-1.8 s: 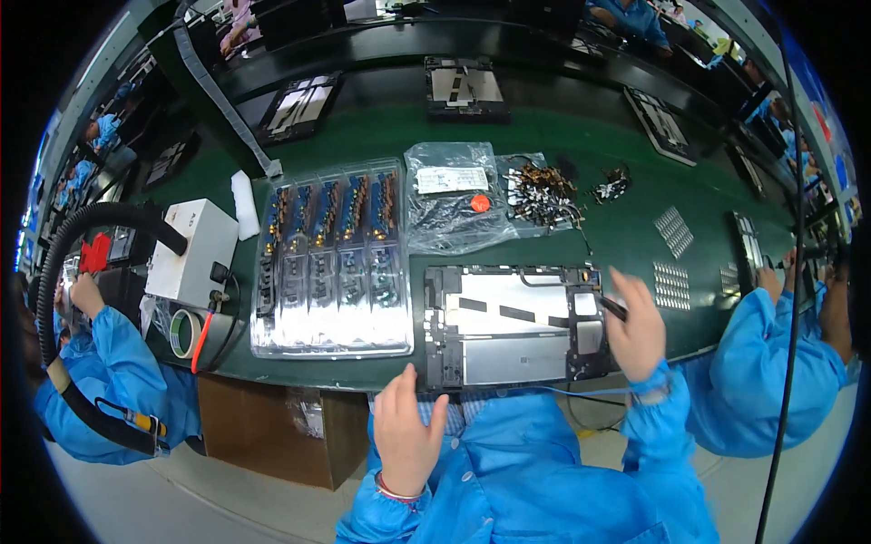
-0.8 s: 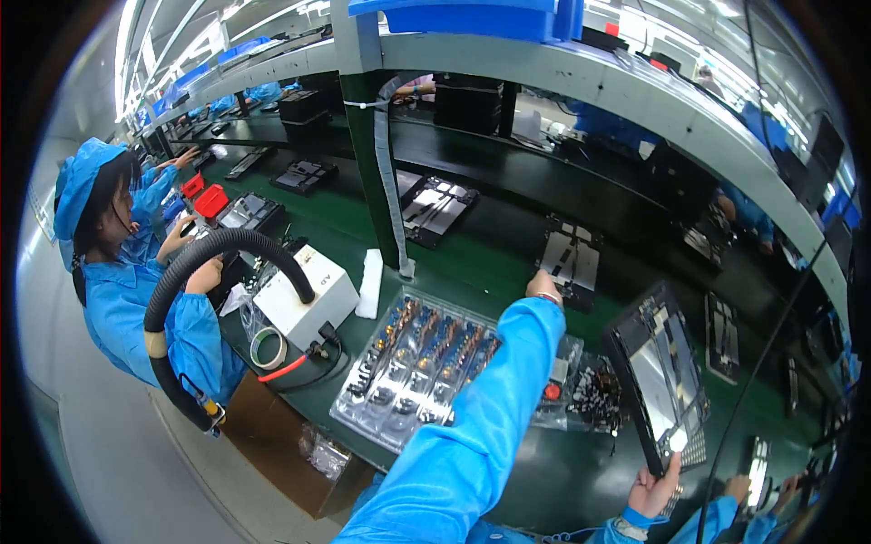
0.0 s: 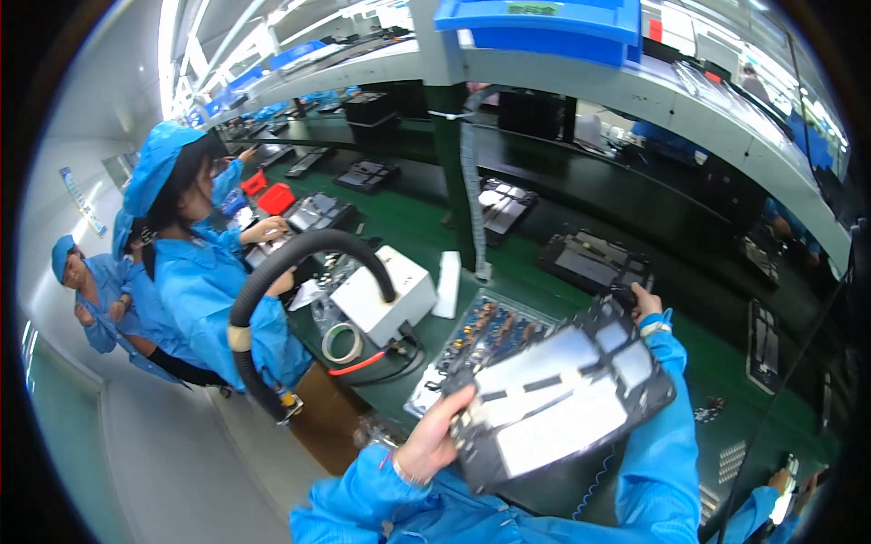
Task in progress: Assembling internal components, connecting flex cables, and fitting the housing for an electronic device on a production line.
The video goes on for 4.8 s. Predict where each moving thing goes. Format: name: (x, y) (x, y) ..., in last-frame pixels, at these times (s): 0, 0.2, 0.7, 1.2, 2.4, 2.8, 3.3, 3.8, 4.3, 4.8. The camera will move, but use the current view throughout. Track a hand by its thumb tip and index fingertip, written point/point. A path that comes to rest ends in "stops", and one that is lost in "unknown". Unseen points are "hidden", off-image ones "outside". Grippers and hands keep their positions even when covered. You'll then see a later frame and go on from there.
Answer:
open tablet chassis: (596, 262) (606, 264) (537, 253) stops
open tablet chassis: (558, 394) (460, 453) (524, 508) (600, 487) (582, 476) stops
black tweezers: hidden hidden hidden (665, 534) (606, 402) (607, 402) outside (469, 528) (355, 414) (615, 523)
left hand: (467, 389)/(490, 384) (366, 462)/(381, 447) (446, 480)/(460, 464) (506, 533)/(523, 508) (573, 443)/(578, 419) (575, 442)/(581, 418) (576, 449)/(589, 423) (390, 517)/(403, 518) (298, 412)/(312, 395) (481, 491)/(495, 482)
right hand: (632, 280)/(631, 293) (642, 281)/(646, 292) (617, 524)/(630, 486) (647, 527)/(650, 510) (589, 406)/(589, 395) (591, 405)/(591, 395) outside (478, 523)/(462, 522) (340, 409)/(330, 405) (582, 509)/(582, 498)

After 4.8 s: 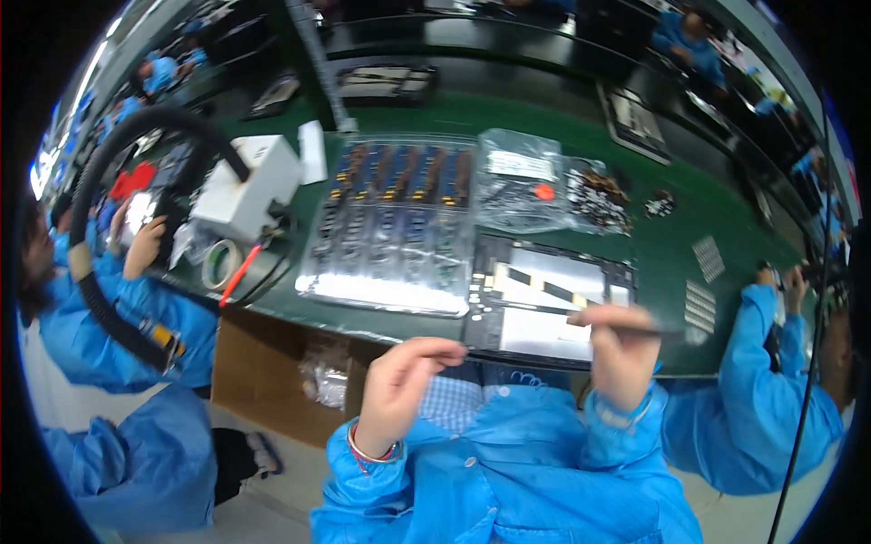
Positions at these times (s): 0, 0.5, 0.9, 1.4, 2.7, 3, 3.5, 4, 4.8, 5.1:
black tweezers: (633, 329) (602, 257) (602, 271) (609, 269) (634, 357) (610, 354) (483, 317) (492, 376) (487, 379) (467, 388)
thin black flex cable: hidden hidden hidden hidden (343, 192) (322, 196) (433, 343) (457, 348) (456, 320) (415, 351)
left hand: (428, 361)/(442, 344) (553, 279)/(557, 251) (550, 286)/(564, 253) (548, 290)/(556, 256) (336, 190)/(341, 180) (310, 192)/(309, 180) (423, 386)/(437, 379) (446, 375)/(443, 351) (436, 359)/(445, 339) (298, 349)/(294, 341)
right hand: (578, 328)/(570, 312) (584, 259)/(581, 248) (582, 270)/(581, 253) (588, 271)/(584, 254) (624, 335)/(622, 331) (584, 334)/(573, 331) (442, 339)/(424, 335) (457, 372)/(450, 356) (462, 369)/(452, 343) (446, 389)/(428, 371)

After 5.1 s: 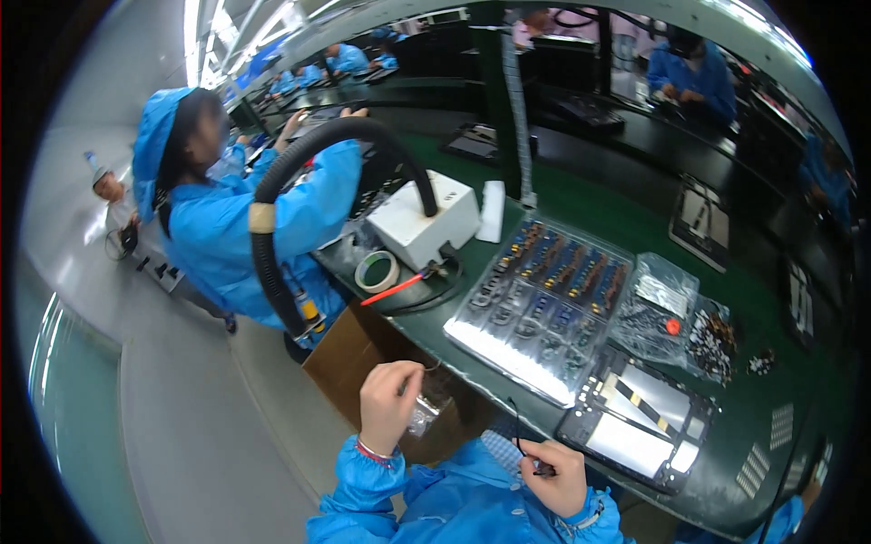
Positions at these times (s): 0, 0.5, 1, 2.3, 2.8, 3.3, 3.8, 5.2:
black tweezers: (540, 466) (539, 463) (563, 465) (564, 495) (592, 506) (665, 521) (654, 528) (620, 523)
thin black flex cable: (516, 422) (511, 425) (544, 429) (537, 446) (565, 456) (632, 479) (616, 492) (597, 479)
left hand: (419, 378)/(420, 371) (395, 382)/(395, 372) (516, 421)/(520, 405) (515, 426)/(524, 421) (574, 292)/(574, 288) (562, 296)/(568, 282) (564, 310)/(573, 296) (594, 414)/(603, 406)
right hand: (523, 460)/(518, 441) (518, 468)/(515, 449) (536, 464)/(539, 445) (541, 465)/(548, 450) (566, 474)/(574, 461) (641, 489)/(648, 482) (628, 497)/(636, 493) (599, 485)/(608, 472)

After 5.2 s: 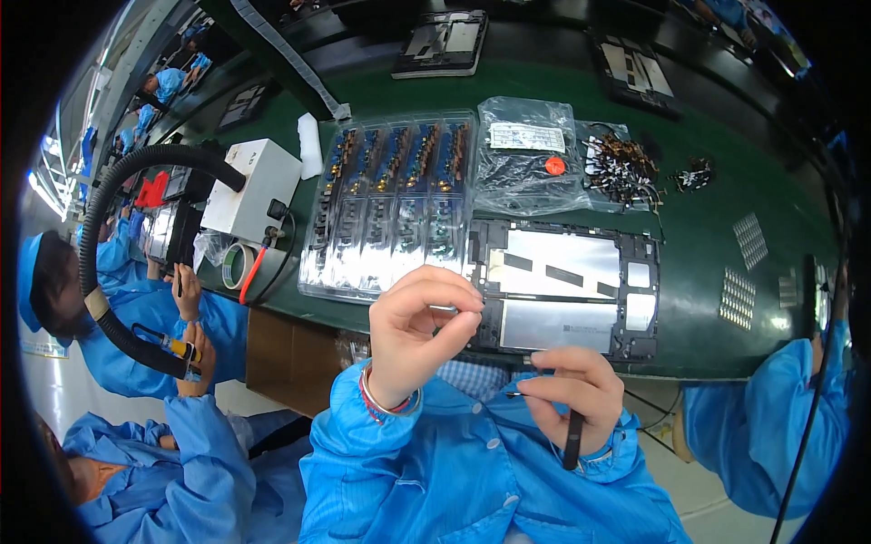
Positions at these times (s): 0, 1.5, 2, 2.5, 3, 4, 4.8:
black tweezers: (573, 438) (520, 430) (506, 449) (523, 466) (525, 461) (573, 279) (647, 267)
thin black flex cable: (517, 392) (497, 372) (498, 385) (500, 395) (501, 405) (564, 228) (597, 247)
left hand: (472, 316)/(474, 303) (493, 333)/(505, 317) (433, 283)/(437, 275) (436, 282)/(434, 271) (404, 288)/(421, 281) (543, 254)/(540, 181) (565, 275)/(579, 211)
right hand: (527, 396)/(525, 381) (511, 389)/(504, 376) (523, 396)/(511, 391) (522, 411)/(514, 406) (523, 411)/(513, 401) (591, 255)/(582, 232) (656, 265)/(656, 243)

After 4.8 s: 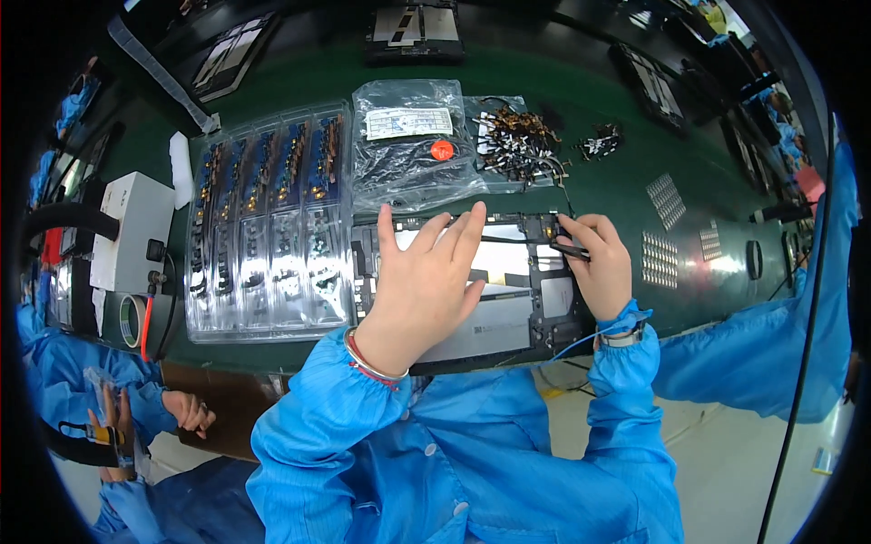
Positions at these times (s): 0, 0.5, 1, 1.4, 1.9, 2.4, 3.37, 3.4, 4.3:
open tablet chassis: (474, 290) (474, 290) (474, 290) (480, 287) (462, 291) (488, 290) (479, 311) (474, 307) (497, 313)
black tweezers: (558, 246) (576, 242) (558, 250) (570, 278) (493, 271) (555, 274) (514, 282) (504, 282) hidden
left hand: (468, 271)/(475, 200) (470, 285)/(469, 230) (474, 280)/(482, 254) (496, 387)/(513, 370) (448, 385)/(474, 365) (535, 400)/(529, 348) (518, 385)/(518, 354) (507, 377)/(505, 344) (385, 407)/(374, 375)
right hand: (568, 242)/(566, 220) (562, 236)/(565, 217) (561, 238)/(564, 217) (569, 262)/(558, 221) (504, 253)/(478, 223) (564, 261)/(541, 222) (548, 268)/(531, 209) (533, 271)/(516, 218) (604, 349)/(606, 312)

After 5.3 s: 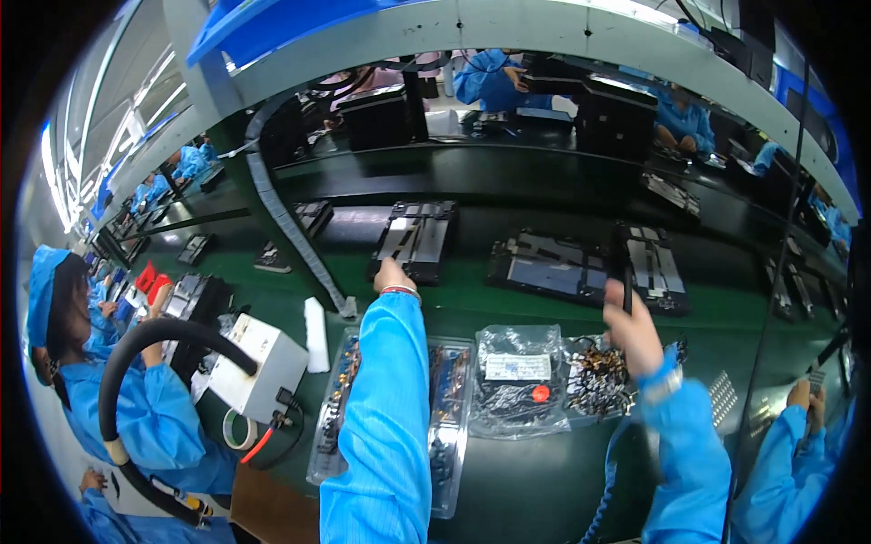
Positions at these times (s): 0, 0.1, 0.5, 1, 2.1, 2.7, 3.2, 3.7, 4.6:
open tablet chassis: (415, 238) (412, 235) (448, 253) (547, 514) (530, 499) stops
black tweezers: (627, 279) (645, 389) (637, 442) (674, 508) (622, 477) (537, 422) (594, 452) (369, 538) outside
left hand: (394, 257)/(394, 262) (387, 249)/(388, 256) (399, 261)/(410, 258) (436, 524)/(428, 472) (206, 539)/(204, 501) (413, 523)/(423, 524) (434, 541)/(444, 543) (317, 512)/(333, 501) (256, 518)/(254, 500)
right hand: (609, 316)/(610, 293) (618, 403)/(608, 374) (642, 465)/(624, 449) (641, 518)/(638, 485) (575, 469)/(571, 474) (517, 430)/(517, 417) (565, 456)/(565, 438) outside/(342, 532) outside

